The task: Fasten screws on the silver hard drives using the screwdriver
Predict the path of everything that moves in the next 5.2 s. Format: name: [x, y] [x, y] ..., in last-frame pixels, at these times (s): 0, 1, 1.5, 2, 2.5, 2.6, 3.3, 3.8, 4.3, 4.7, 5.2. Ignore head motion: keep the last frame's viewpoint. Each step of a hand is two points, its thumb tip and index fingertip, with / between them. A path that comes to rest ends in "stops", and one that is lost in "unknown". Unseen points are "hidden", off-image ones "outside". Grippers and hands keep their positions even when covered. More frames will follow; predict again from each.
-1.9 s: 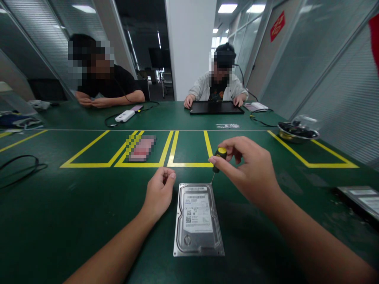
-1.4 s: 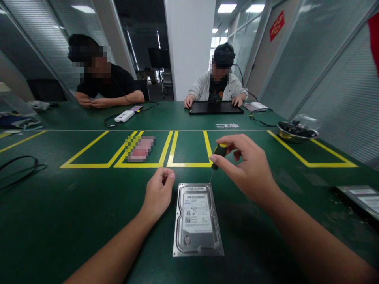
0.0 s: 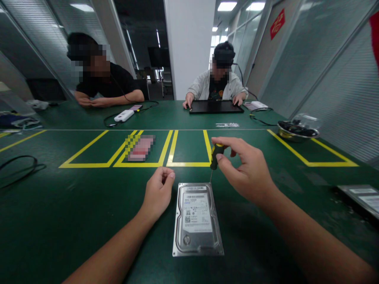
black and yellow screwdriver: [215, 158] [215, 159] [215, 158] [216, 159] [215, 158] [216, 158] [222, 158] [228, 163] [234, 220] [232, 230] [230, 231]
left hand: [173, 173]/[174, 176] [173, 173]/[173, 176] [173, 173]/[173, 176] [173, 173]/[173, 176] [173, 173]/[174, 176] [173, 173]/[174, 176] [173, 173]/[174, 176] [175, 173]/[173, 179] [176, 177]/[175, 178] [179, 179]/[178, 178] [181, 178]/[182, 177]
right hand: [219, 155]/[210, 142] [216, 154]/[212, 145] [217, 155]/[211, 143] [217, 154]/[214, 145] [217, 154]/[214, 145] [218, 154]/[216, 145] [226, 149]/[227, 136] [235, 157]/[233, 140] [190, 250]/[179, 234] [189, 255]/[181, 242] [189, 261]/[180, 246]

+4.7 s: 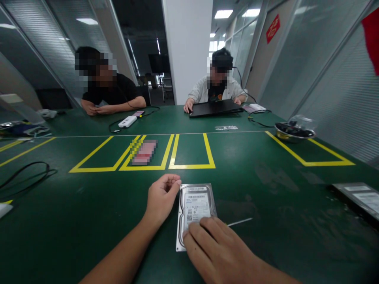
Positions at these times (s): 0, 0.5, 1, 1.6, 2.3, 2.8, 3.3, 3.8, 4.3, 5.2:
black and yellow screwdriver: [230, 225] [228, 226] [227, 224] [227, 224] [226, 223] [226, 223] [226, 223] [229, 219] [231, 215] [233, 208]
silver hard drive with white label: [198, 215] [198, 215] [198, 215] [198, 215] [198, 215] [198, 215] [198, 215] [198, 214] [200, 210] [202, 205]
left hand: [181, 180]/[180, 179] [183, 179]/[184, 178] [176, 187]/[177, 190] [177, 204]/[177, 208] [180, 211]/[183, 214] [181, 210]/[181, 212] [180, 211]/[181, 214] [180, 211]/[181, 213] [183, 207]/[185, 210] [186, 204]/[188, 204]
right hand: [191, 247]/[184, 236] [191, 252]/[183, 240] [191, 254]/[182, 243] [192, 255]/[182, 243] [192, 252]/[182, 243] [192, 252]/[182, 243] [192, 252]/[182, 243] [189, 255]/[186, 235] [195, 244]/[191, 233] [197, 240]/[195, 225]

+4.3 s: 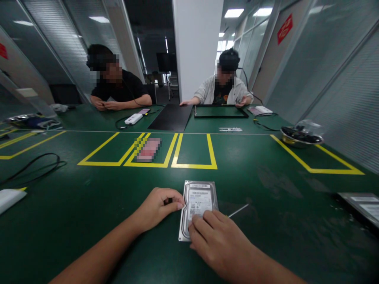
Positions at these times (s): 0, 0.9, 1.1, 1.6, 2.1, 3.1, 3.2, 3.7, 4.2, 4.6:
black and yellow screwdriver: [230, 216] [233, 209] [233, 210] [233, 208] [224, 199] [199, 169] [197, 170] [193, 173] stops
right hand: [193, 241]/[190, 231] [195, 238]/[194, 224] stops

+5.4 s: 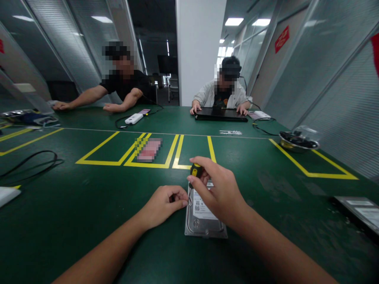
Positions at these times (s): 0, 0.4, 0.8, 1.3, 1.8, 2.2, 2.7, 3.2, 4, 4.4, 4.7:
black and yellow screwdriver: [195, 174] [195, 175] [193, 176] [193, 177] [191, 181] [190, 181] [192, 179] stops
left hand: [188, 202]/[187, 204] [188, 202]/[188, 204] [189, 201]/[187, 204] [188, 202]/[187, 204] [187, 203]/[186, 204] [187, 202]/[186, 204] [187, 212]/[185, 206] [187, 213]/[184, 209] [188, 212]/[183, 208] [188, 210]/[184, 208] [187, 206]/[185, 207]
right hand: [191, 178]/[189, 163] [193, 177]/[189, 162] [192, 181]/[186, 164] [192, 177]/[187, 167] [188, 183]/[183, 171] [192, 180]/[186, 168] [195, 177]/[189, 166] [195, 175]/[189, 166] [190, 180]/[190, 171] stops

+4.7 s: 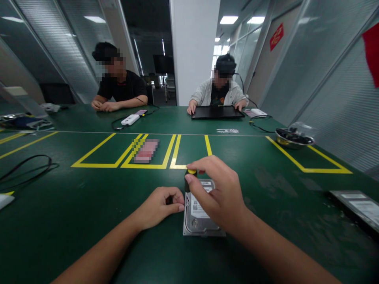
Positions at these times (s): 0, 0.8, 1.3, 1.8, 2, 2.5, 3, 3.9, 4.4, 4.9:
right hand: [192, 176]/[187, 171] [184, 184]/[184, 174] [187, 180]/[185, 172] [190, 180]/[183, 169] [184, 182]/[184, 171] [188, 181]/[184, 171] [192, 180]/[182, 169] [190, 178]/[181, 171] [189, 177]/[183, 168] [192, 176]/[182, 168]

